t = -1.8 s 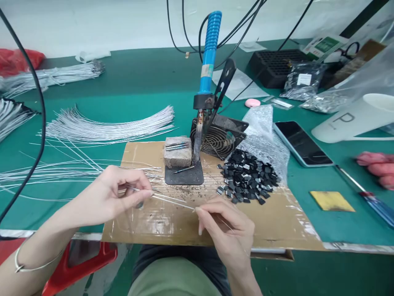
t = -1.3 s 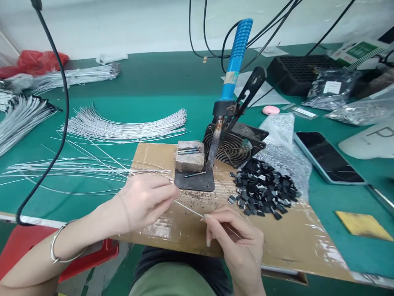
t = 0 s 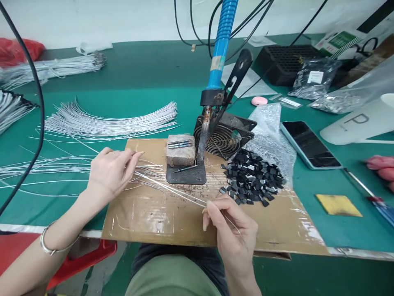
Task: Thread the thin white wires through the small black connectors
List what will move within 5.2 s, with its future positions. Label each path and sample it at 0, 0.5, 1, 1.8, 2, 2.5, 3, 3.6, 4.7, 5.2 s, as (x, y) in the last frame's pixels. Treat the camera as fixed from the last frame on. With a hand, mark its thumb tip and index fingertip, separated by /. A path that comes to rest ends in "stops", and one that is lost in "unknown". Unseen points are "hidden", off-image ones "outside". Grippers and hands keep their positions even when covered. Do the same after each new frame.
pair of thin white wires: (137, 173) (125, 174) (126, 175) (123, 180) (122, 180) (121, 180) (121, 180) (120, 181) (119, 178) (120, 177)
left hand: (142, 159)/(139, 164) (188, 206)/(186, 219) (190, 197)/(183, 207) (190, 197)/(183, 208) (188, 197)/(182, 208) (187, 198)/(182, 209) (184, 197)/(181, 207) (184, 192)/(180, 201) (183, 198)/(182, 208) (183, 196)/(183, 207)

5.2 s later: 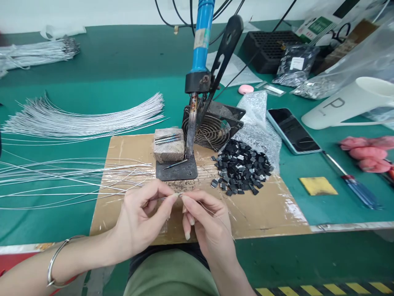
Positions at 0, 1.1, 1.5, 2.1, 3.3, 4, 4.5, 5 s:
pair of thin white wires: (98, 183) (100, 183) (100, 183) (98, 183) (63, 167) hidden hidden hidden
left hand: (173, 196)/(174, 207) (173, 196)/(175, 206) (170, 200)/(176, 206) (171, 197)/(173, 205) (134, 145)/(136, 147) (131, 114)/(136, 113) (130, 106)/(127, 112) (127, 114)/(128, 118)
right hand: (187, 199)/(182, 200) (188, 198)/(184, 200) (188, 198)/(185, 204) (186, 198)/(182, 200) (251, 190)/(230, 190) (246, 190)/(229, 195) stops

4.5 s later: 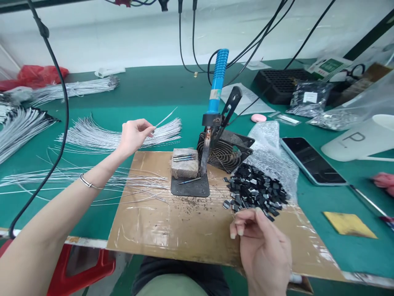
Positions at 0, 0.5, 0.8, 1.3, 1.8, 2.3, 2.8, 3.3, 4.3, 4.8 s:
pair of thin white wires: (126, 140) (125, 144) (124, 142) (112, 152) (126, 183) (126, 187) (119, 200) (124, 186) (129, 187) (129, 187)
left hand: (157, 127)/(154, 132) (153, 133)/(153, 136) (156, 131)/(155, 136) (147, 148)/(144, 153) (157, 197)/(148, 205) (151, 200)/(144, 211) (157, 222)/(161, 215) (193, 215)/(186, 223) (190, 208)/(185, 218) (189, 210)/(184, 221)
right hand: (257, 213)/(240, 216) (256, 213)/(239, 217) (254, 212)/(239, 217) (253, 215)/(237, 220) (194, 214)/(194, 221) (198, 217)/(199, 229) (193, 228)/(193, 241) (201, 217)/(196, 225) (197, 214)/(193, 211) (198, 213)/(193, 215)

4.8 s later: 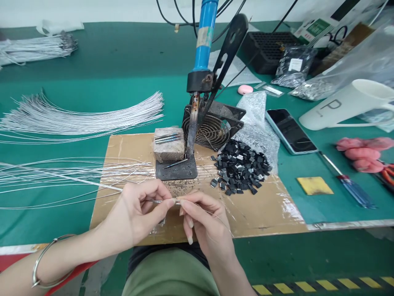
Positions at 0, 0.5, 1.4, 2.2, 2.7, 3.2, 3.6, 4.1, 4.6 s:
left hand: (174, 199)/(169, 210) (172, 197)/(169, 207) (172, 195)/(168, 206) (172, 194)/(168, 204) (172, 192)/(167, 202) (170, 194)/(167, 205) stops

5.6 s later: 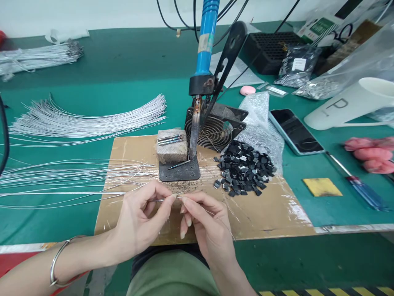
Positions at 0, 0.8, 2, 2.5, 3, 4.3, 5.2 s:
pair of thin white wires: hidden hidden hidden (93, 131) (110, 191) (98, 183) (104, 184)
left hand: (172, 197)/(170, 208) (170, 194)/(168, 203) (135, 131)/(137, 135) (124, 112)/(127, 110) (137, 202)/(132, 214) (180, 204)/(179, 219) (184, 193)/(176, 204)
right hand: (186, 200)/(181, 202) (208, 192)/(191, 195) (266, 190)/(232, 192) (260, 189)/(231, 193) (203, 205)/(195, 207) (187, 205)/(186, 218) (191, 198)/(185, 195)

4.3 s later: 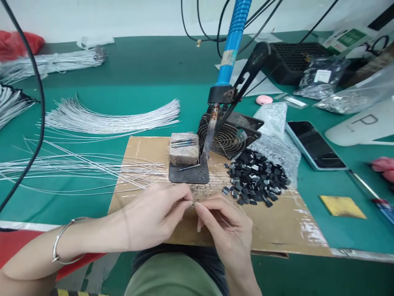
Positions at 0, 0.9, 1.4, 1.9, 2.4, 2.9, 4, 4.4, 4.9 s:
pair of thin white wires: (117, 174) (123, 176) (123, 176) (123, 175) (123, 177) (123, 180) stops
left hand: (190, 203)/(188, 217) (195, 193)/(185, 203) (192, 194)/(186, 205) (192, 197)/(185, 208) (190, 195)/(185, 204) (189, 193)/(183, 204) (190, 192)/(185, 202) (188, 189)/(184, 199) (187, 190)/(184, 201)
right hand: (197, 205)/(195, 217) (201, 198)/(195, 195) (199, 198)/(195, 197) (201, 200)/(197, 202) (203, 196)/(198, 199) (202, 195)/(199, 196) (201, 193)/(197, 194) (200, 195)/(195, 193) (199, 196)/(195, 195)

